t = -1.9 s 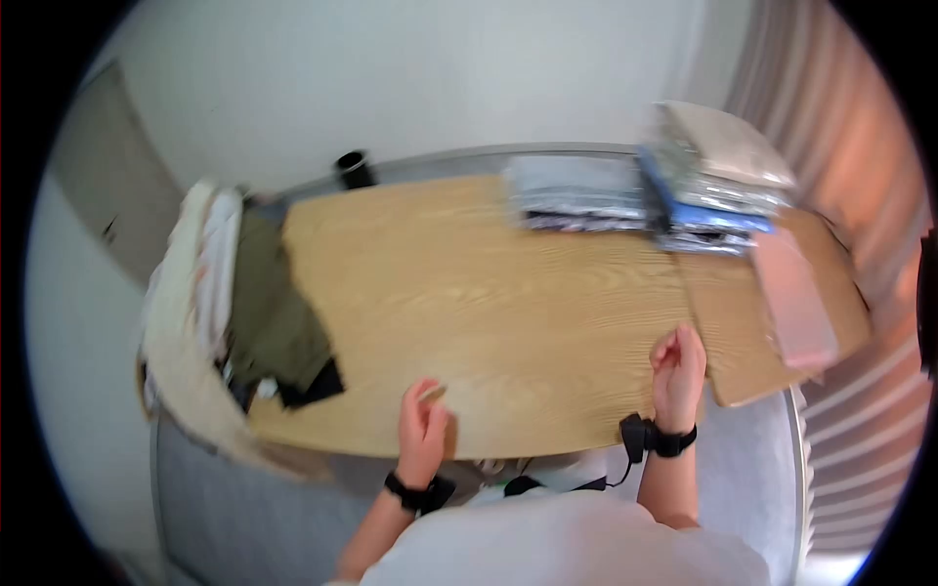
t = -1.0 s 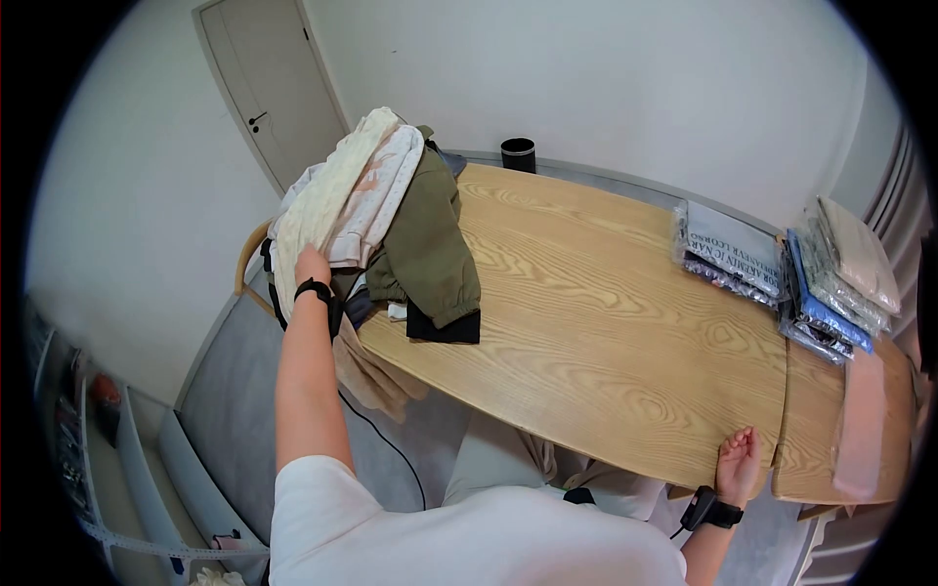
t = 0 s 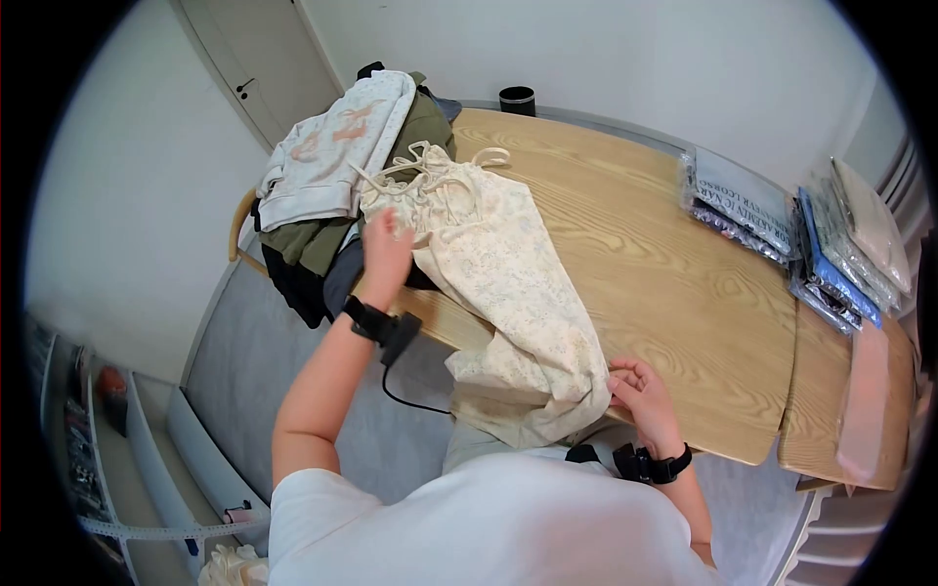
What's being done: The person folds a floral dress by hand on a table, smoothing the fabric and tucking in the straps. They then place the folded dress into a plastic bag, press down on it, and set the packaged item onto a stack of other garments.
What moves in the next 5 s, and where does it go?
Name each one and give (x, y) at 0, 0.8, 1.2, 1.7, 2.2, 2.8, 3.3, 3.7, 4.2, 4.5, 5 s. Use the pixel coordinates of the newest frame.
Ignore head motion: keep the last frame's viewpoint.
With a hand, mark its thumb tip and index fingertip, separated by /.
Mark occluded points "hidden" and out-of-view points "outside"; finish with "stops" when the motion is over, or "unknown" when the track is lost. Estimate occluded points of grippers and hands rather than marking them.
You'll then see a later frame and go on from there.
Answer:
cream floral dress: (506, 293) (667, 360) (814, 506) (798, 547) outside outside outside outside outside outside outside
left hand: (407, 225)/(391, 207) (593, 38)/(607, 40) unknown
right hand: (611, 375)/(611, 360) (751, 427)/(744, 390) unknown

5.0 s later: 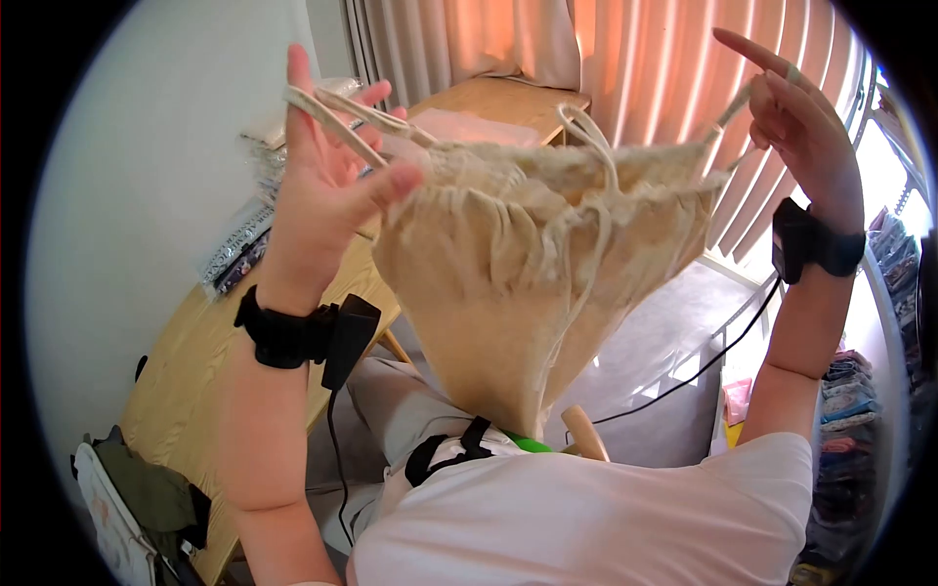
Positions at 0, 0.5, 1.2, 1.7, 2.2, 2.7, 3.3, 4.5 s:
cream floral dress: (520, 286) (514, 289) (527, 303) (547, 322) (543, 333) (545, 316) (633, 418) (582, 287)
left hand: (400, 140)/(311, 53) (322, 133)/(268, 89) (373, 180)/(304, 92) (346, 226)/(365, 164) (449, 335)/(470, 285) (452, 244)/(462, 237) (512, 320)/(512, 347) (561, 197)/(566, 176)
right hand: (775, 65)/(730, 35) (667, 233)/(679, 71) (676, 218)/(682, 202) (682, 187)/(684, 192) (651, 185)/(674, 192) (671, 190)/(683, 194) (757, 293)/(748, 289) (597, 178)/(581, 108)

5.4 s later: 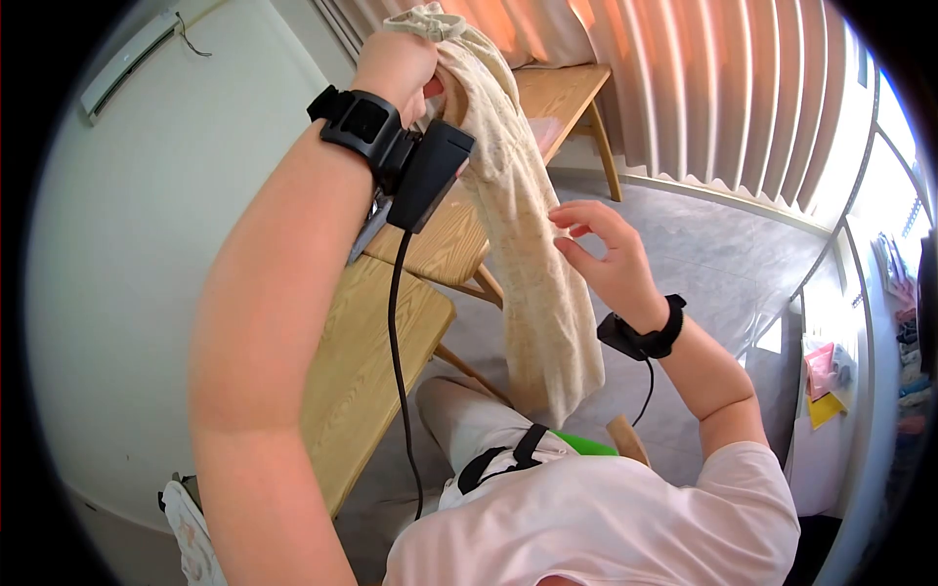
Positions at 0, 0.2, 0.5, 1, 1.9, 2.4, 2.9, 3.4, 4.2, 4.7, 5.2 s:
cream floral dress: (531, 249) (529, 234) (532, 220) (535, 236) (516, 317) (519, 305) (515, 269) (489, 287) (507, 297) (527, 323) (521, 357)
left hand: (423, 32)/(435, 50) (444, 39)/(453, 44) (434, 56)/(447, 57) (459, 94)/(476, 97) (453, 266)/(455, 195) (482, 202)/(488, 193) (458, 166)/(466, 148) (356, 111)/(367, 79) (280, 117)/(297, 74) (276, 139)/(276, 91) (365, 177)/(333, 117)
right hand: (561, 238)/(555, 213) (540, 224)/(540, 197) (538, 203)/(542, 179) (548, 196)/(557, 177) (507, 255)/(500, 244) (543, 237)/(540, 218) (588, 365)/(593, 318) (563, 407)/(554, 401) (605, 381)/(601, 375) (621, 404)/(617, 395) (604, 418)/(596, 415)

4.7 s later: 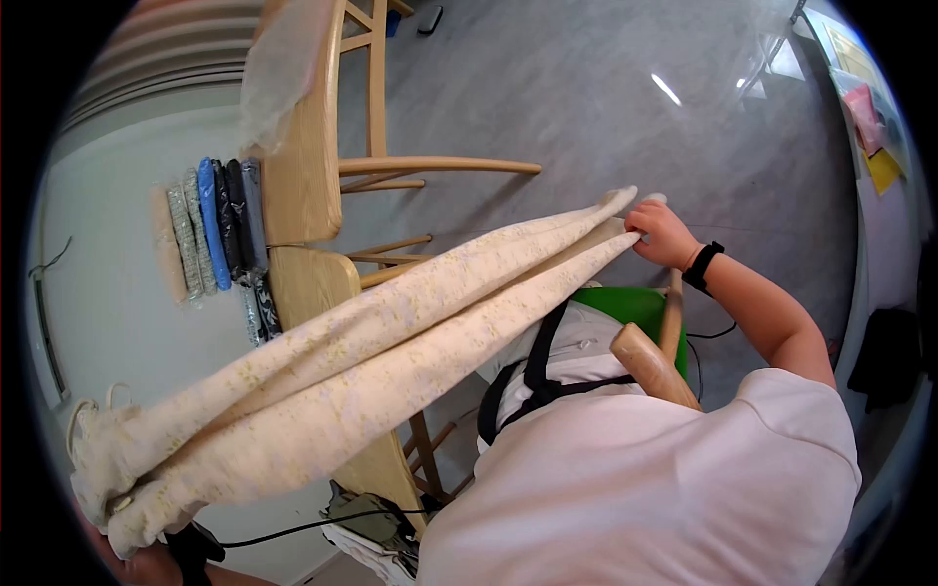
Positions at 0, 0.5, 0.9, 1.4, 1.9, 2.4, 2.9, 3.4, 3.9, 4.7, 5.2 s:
cream floral dress: (366, 359) (401, 392) (412, 381) (426, 362) (418, 320) (418, 316) (437, 323) (436, 320) (437, 308) hidden hidden
right hand: (638, 237)/(629, 228) (625, 262)/(613, 262) (627, 285)/(603, 284) (621, 271)/(595, 261) (645, 222)/(642, 214) (640, 218)/(632, 211) (646, 226)/(645, 222) (663, 228)/(663, 224) (644, 225)/(643, 218) unknown

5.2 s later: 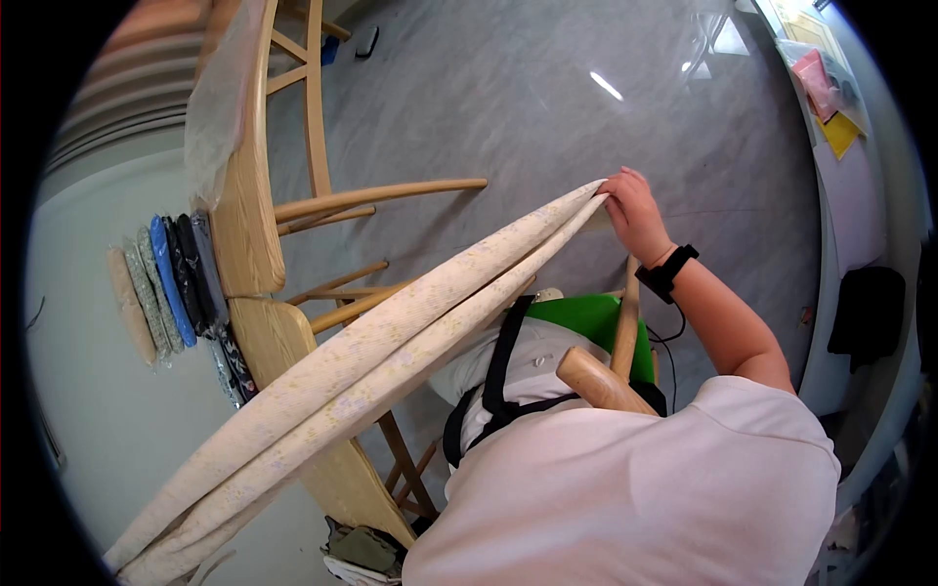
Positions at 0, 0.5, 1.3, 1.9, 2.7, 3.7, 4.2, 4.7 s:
cream floral dress: hidden hidden (288, 538) (331, 458) (325, 406) (361, 412) (373, 424) (364, 424)

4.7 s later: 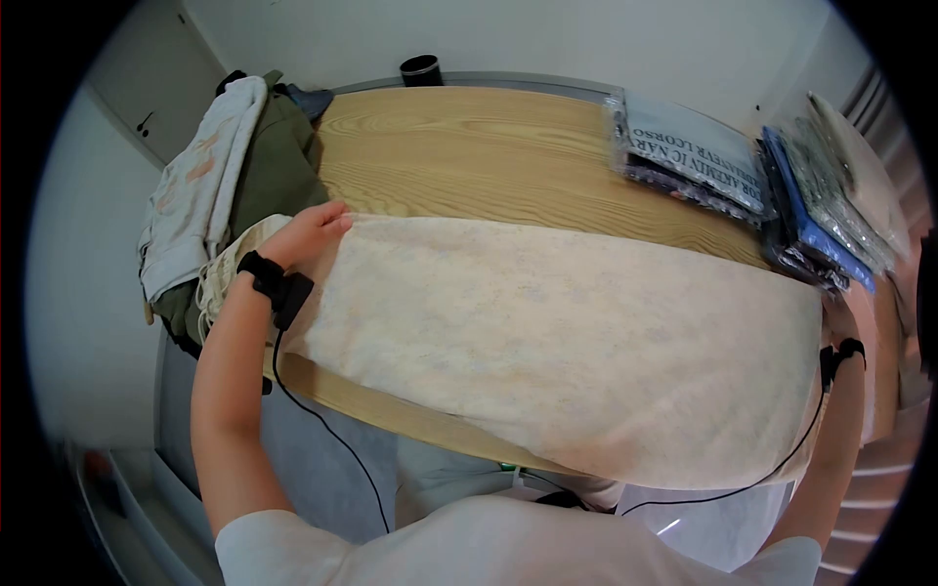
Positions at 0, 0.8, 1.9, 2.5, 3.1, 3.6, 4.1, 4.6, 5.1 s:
cream floral dress: (542, 337) (604, 342) (546, 326) (459, 334) (470, 347) (534, 361) (561, 350) (596, 350) (600, 355)
left hand: (351, 221)/(346, 224) (358, 229)/(351, 225) (329, 237)/(333, 213) (243, 328)/(254, 293) (230, 329)/(249, 300) (345, 363)/(355, 313) (411, 237)/(409, 233) (437, 243)/(429, 237) (444, 251)/(438, 239)
right hand: (825, 290)/(824, 281) (865, 368)/(862, 358) (773, 474)/(790, 466) (615, 481)/(590, 447) (661, 469)/(645, 453) (639, 477)/(650, 438) (764, 391)/(766, 366) (818, 305)/(816, 289) (819, 297)/(821, 294)

